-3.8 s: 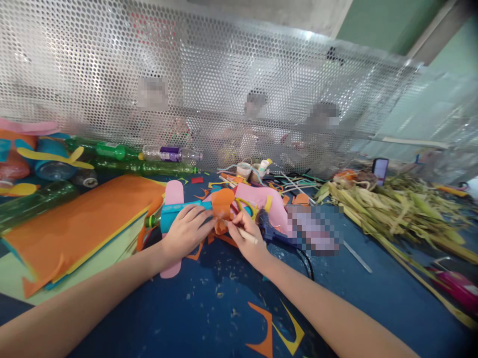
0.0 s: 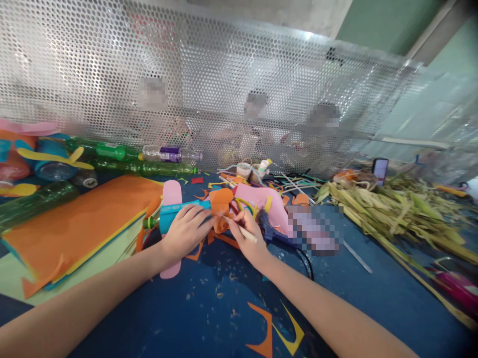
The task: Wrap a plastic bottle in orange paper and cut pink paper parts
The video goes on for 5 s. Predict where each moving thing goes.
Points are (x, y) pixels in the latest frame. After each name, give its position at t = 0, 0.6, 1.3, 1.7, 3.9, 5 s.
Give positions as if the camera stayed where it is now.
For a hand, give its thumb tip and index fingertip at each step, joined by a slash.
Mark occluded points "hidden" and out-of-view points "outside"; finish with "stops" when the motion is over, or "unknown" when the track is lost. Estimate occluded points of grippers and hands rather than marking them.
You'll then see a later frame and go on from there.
cream pen-style craft knife: (243, 231) (244, 231) (244, 230) (253, 237) (230, 260) (237, 275)
left hand: (209, 224)/(216, 220) (209, 224)/(216, 220) (209, 224)/(216, 220) (210, 227)/(218, 220) (167, 204)/(173, 182) (190, 224)/(198, 198)
right hand: (231, 221)/(236, 226) (232, 221)/(237, 225) (232, 221)/(237, 225) (237, 223)/(238, 228) (219, 255)/(213, 252) (226, 271)/(226, 276)

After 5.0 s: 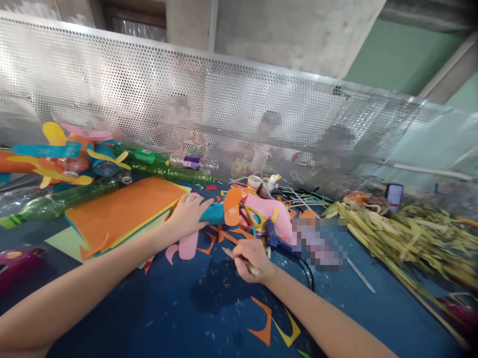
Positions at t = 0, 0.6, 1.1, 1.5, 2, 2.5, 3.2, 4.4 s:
cream pen-style craft knife: (245, 264) (242, 274) (245, 272) (244, 250) (240, 236) (237, 240) (237, 238) (237, 235)
right hand: (236, 259)/(236, 263) (231, 275)/(234, 274) (232, 272)/(234, 271) (248, 236)/(246, 251) (250, 220)/(248, 235) (244, 221)/(246, 238) (239, 223)/(242, 238) (242, 221)/(238, 232)

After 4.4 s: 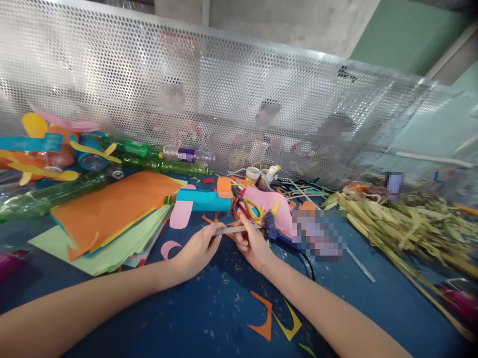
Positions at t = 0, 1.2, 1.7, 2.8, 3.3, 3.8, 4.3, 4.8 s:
blue bottle airplane with pink wings and orange tail: (202, 201) (203, 199) (199, 207) (56, 139) outside outside stops
cream pen-style craft knife: (235, 230) (240, 204) hidden hidden hidden hidden hidden hidden
small clear knife cap: (222, 231) (234, 191) hidden hidden hidden hidden hidden hidden
orange paper sheet: (116, 207) (116, 207) (116, 207) (116, 207) (116, 207) (114, 206) (113, 205) (138, 217)
left hand: (220, 236)/(227, 229) (206, 210)/(209, 184) (199, 212)/(206, 192) (83, 147)/(85, 133) (23, 162)/outside unknown
right hand: (241, 215)/(237, 226) (244, 216)/(238, 205) (234, 225)/(233, 218) (231, 229)/(228, 226) stops

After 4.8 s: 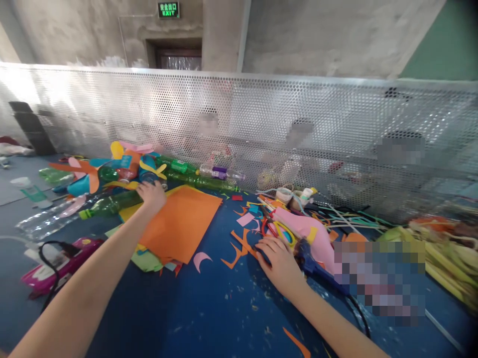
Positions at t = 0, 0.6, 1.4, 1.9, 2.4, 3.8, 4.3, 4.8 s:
clear plastic bottle with purple label: (220, 173) (220, 173) (234, 186) (253, 220) (254, 214) stops
orange paper sheet: (181, 223) (181, 223) (181, 223) (181, 223) (175, 225) (168, 214) stops
left hand: (164, 191)/(157, 183) (210, 183)/(215, 168) (232, 196)/(225, 186) (246, 205)/(242, 208) (212, 224)/(201, 206) (203, 217)/(202, 198) (198, 223)/(201, 201) (197, 229)/(199, 220)
right hand: (260, 251)/(255, 248) (260, 251)/(254, 248) (259, 252)/(254, 249) (259, 252)/(253, 233) (256, 254)/(252, 240) stops

